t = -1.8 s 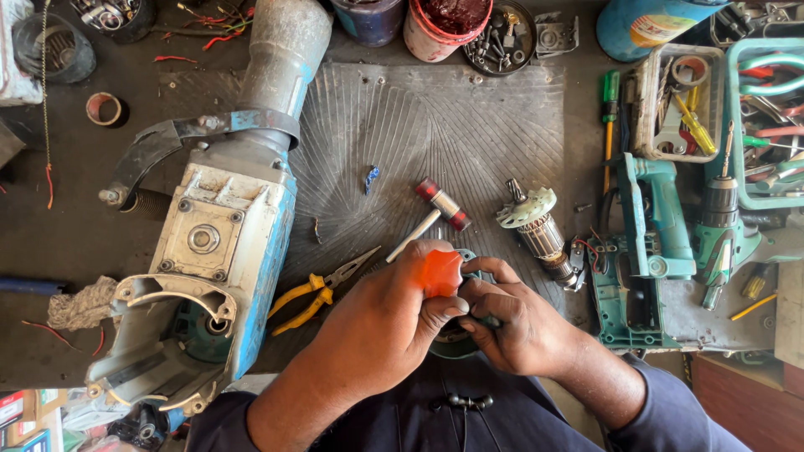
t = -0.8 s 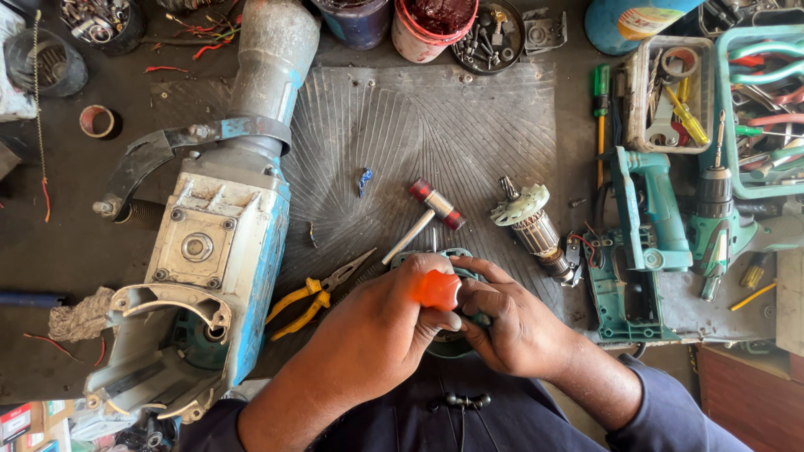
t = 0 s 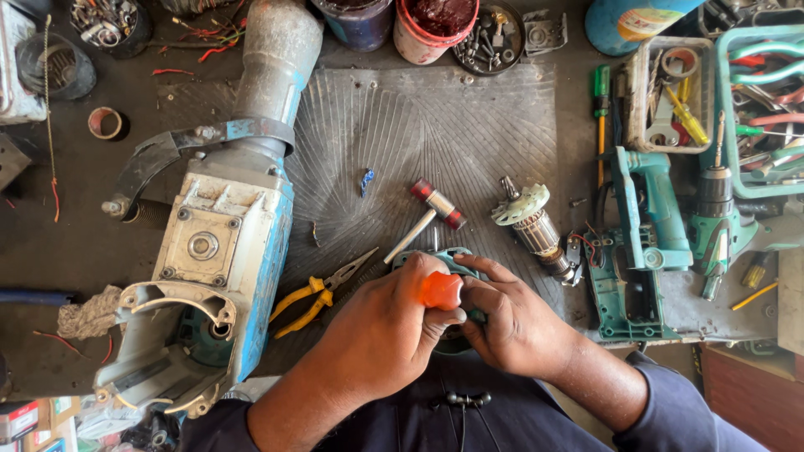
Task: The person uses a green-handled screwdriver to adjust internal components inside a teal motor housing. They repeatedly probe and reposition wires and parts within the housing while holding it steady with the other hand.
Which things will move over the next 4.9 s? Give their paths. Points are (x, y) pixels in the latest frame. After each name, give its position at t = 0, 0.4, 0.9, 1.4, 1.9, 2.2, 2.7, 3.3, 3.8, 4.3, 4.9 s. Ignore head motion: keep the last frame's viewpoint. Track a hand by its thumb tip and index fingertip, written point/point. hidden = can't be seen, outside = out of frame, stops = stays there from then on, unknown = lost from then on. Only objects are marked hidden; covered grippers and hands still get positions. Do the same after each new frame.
orange-handled screwdriver: (438, 291) (444, 289) (433, 289) (416, 288) (423, 289) (439, 302) (451, 310) (455, 290) (429, 318) (384, 377) (432, 348)
dark green-handled screwdriver: (476, 315) (475, 313) (478, 316) (472, 316) (487, 315) (484, 319) (482, 326) (540, 336) (609, 349) (508, 348) (500, 354)
teal motor housing: (446, 305) (444, 304) (445, 305) (444, 304) (445, 303) (442, 295) (438, 288) (437, 287) (443, 292) (441, 308) (440, 317)
left hand: (460, 312)/(444, 282) (463, 315)/(447, 283) (458, 310)/(440, 276) (448, 307)/(428, 276) (451, 310)/(431, 280) (461, 322)/(444, 283) (464, 324)/(446, 284) (474, 313)/(452, 275) (457, 328)/(437, 298) (389, 398)/(393, 380) (443, 396)/(436, 408)
right hand: (450, 317)/(467, 298) (451, 319)/(463, 295) (453, 317)/(473, 301) (451, 318)/(464, 298) (464, 319)/(468, 304) (460, 319)/(479, 301) (457, 326)/(473, 304) (457, 323)/(475, 296) (588, 347)/(552, 338) (461, 398)/(489, 289) (461, 377)/(476, 291)

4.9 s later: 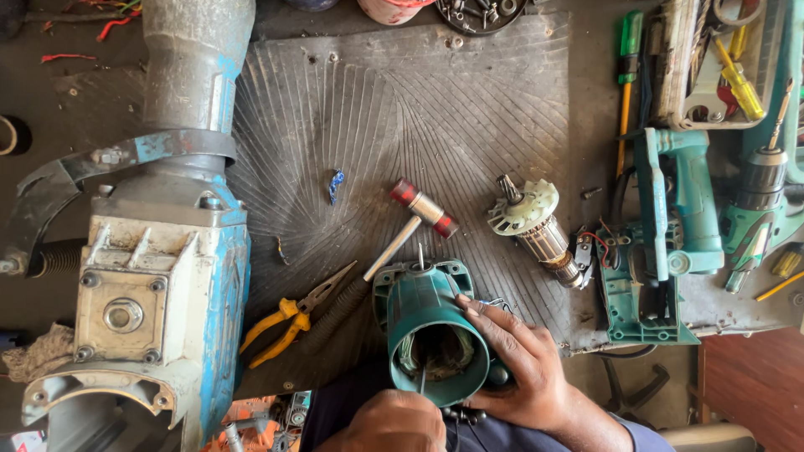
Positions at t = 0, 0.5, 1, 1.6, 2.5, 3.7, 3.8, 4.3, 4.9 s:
orange-handled screwdriver: (421, 383) (422, 376) (407, 373) (409, 380) (412, 388) (409, 380) (409, 380) (409, 368) (421, 380)
left hand: (433, 451)/(426, 448) (442, 447)/(430, 441) (407, 440)/(402, 439) (451, 438)/(429, 427) (375, 385)/(352, 398) (406, 428)/(409, 448) (405, 422)/(410, 441) (431, 433)/(408, 435) (426, 429)/(431, 443)

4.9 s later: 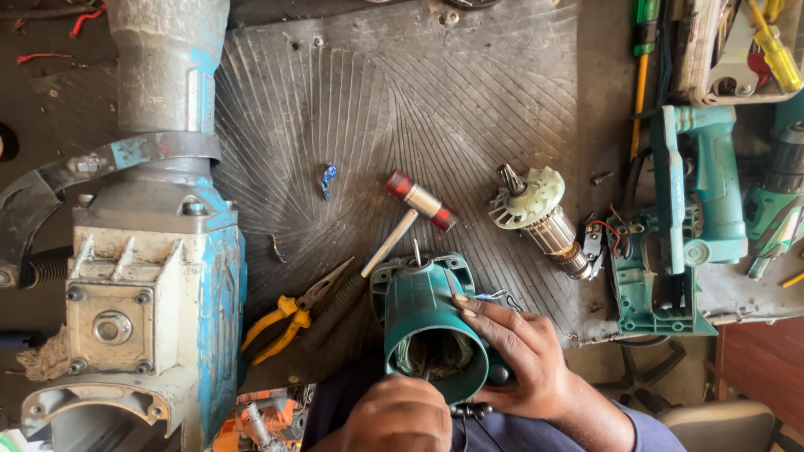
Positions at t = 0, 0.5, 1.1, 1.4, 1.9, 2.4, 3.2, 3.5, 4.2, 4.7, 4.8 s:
left hand: (429, 424)/(434, 437) outside/(458, 446) (451, 438)/(459, 424) (456, 441)/(460, 426) (449, 440)/(453, 431) (452, 450)/(440, 436) outside outside/(447, 451) outside/(442, 449) stops
right hand: (454, 393)/(469, 310) (458, 384)/(476, 305) (460, 385)/(478, 306) (461, 386)/(477, 305) (456, 387)/(473, 306) (454, 390)/(469, 308) (459, 376)/(469, 299) (460, 374)/(471, 296) (457, 379)/(468, 299) stops

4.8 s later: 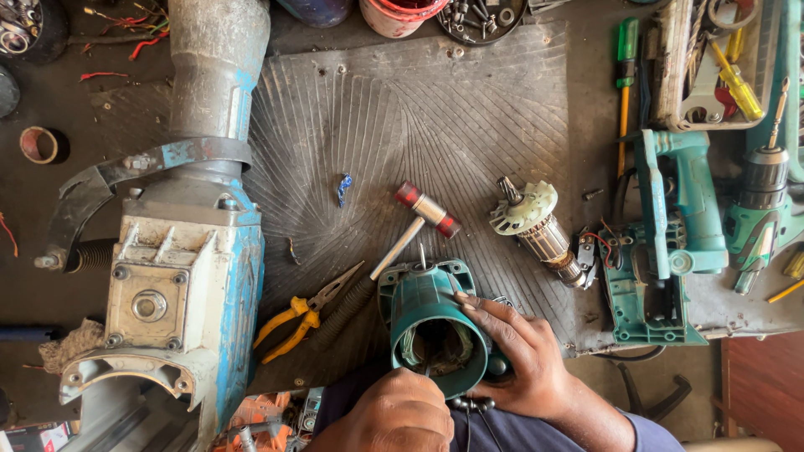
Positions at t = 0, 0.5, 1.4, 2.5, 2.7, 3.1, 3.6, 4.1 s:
orange-handled screwdriver: (427, 372) (427, 372) (353, 431) (309, 213) stops
bright green-handled long screwdriver: (422, 255) (422, 255) (422, 255) (448, 324) (452, 357) (413, 381) (383, 367) (381, 345)
teal motor housing: (435, 328) (435, 328) (430, 323) (438, 306) (433, 310) (435, 315) (450, 377) (445, 330)
left hand: outside/(440, 447) outside/(440, 446) outside (462, 328)/(435, 317) (460, 372)/(434, 366) (420, 406)/(422, 388) (380, 393)/(374, 374) (373, 375)/(369, 359)
right hand: (459, 387)/(471, 305) (459, 385)/(470, 304) (457, 378)/(467, 295) (415, 352)/(503, 273) (397, 341)/(496, 271) (467, 359)/(456, 274) (492, 430)/(439, 329) (433, 376)/(495, 291)

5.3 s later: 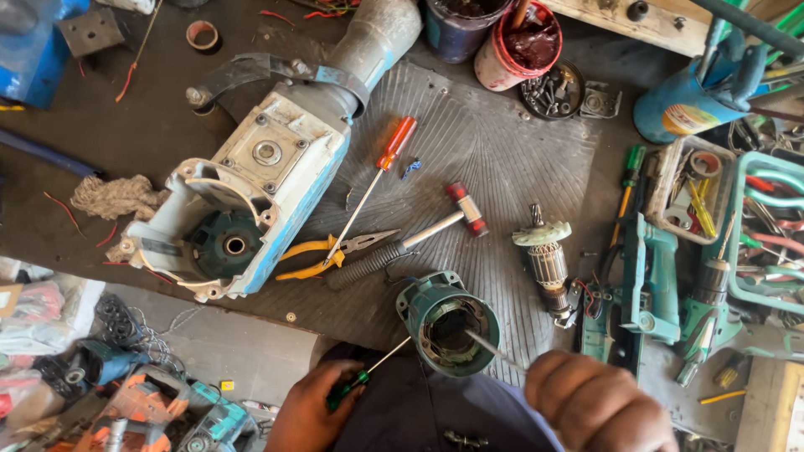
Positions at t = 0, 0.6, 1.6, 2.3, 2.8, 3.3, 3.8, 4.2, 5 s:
orange-handled screwdriver: (381, 172) (381, 172) (381, 172) (381, 172) (381, 172) (381, 172) (381, 172) (381, 172) (252, 253)
dark green-handled screwdriver: (515, 364) (488, 343) (491, 353) (504, 351) (664, 345) (518, 348) (522, 343) (525, 340) (586, 349)
bright green-handled long screwdriver: (363, 375) (370, 381) (368, 376) (374, 366) (361, 354) (387, 347) (417, 345) (451, 238) (451, 238)
teal motor housing: (448, 323) (448, 323) (448, 323) (448, 323) (448, 323) (447, 322) (445, 303) (446, 296) (446, 296)
left hand: (360, 392)/(357, 365) (367, 397)/(363, 370) (366, 395)/(364, 369) (377, 384)/(374, 357) (362, 367)/(363, 342) (385, 363)/(378, 339) (427, 349)/(410, 322) (371, 278)/(367, 259) (367, 298)/(355, 262)
right hand: outside/(592, 440) (519, 377)/(521, 377) (500, 348)/(501, 370) (508, 340)/(510, 361) (718, 332)/(691, 326) (481, 340)/(494, 306) (474, 285)/(468, 265) (531, 326)/(544, 305) (577, 363)/(629, 328)

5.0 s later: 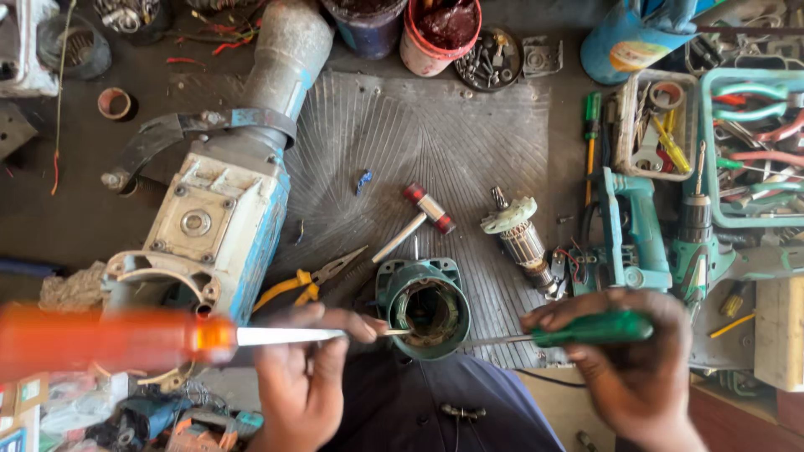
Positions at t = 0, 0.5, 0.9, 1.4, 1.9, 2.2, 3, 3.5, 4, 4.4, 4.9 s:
orange-handled screwdriver: (195, 338) (378, 397) (291, 252) (358, 241) (358, 241) (358, 241) (358, 241) (371, 208) (357, 412) (394, 384) (398, 352)
dark green-handled screwdriver: (565, 333) (457, 314) (554, 327) hidden hidden hidden (456, 299) (577, 263) (491, 335) (466, 315) (447, 318)
left hand: (337, 335)/(315, 304) (391, 364)/(403, 337) (307, 293)/(300, 268) (381, 313)/(377, 292) (367, 314)/(353, 318) (359, 305)/(348, 312) (292, 319)/(289, 285) (377, 225)/(353, 211) (392, 425)/(374, 381) (414, 376)/(396, 353) (421, 344)/(401, 319)
right hand: (560, 348)/(602, 305) (466, 337)/(483, 327) (507, 371)/(536, 295) (419, 371)/(430, 266) (416, 366)/(425, 271) (411, 359)/(425, 261) (433, 340)/(445, 248) (590, 285)/(594, 255) (486, 343)/(506, 332) (461, 321)/(475, 307) (448, 320)/(451, 304)

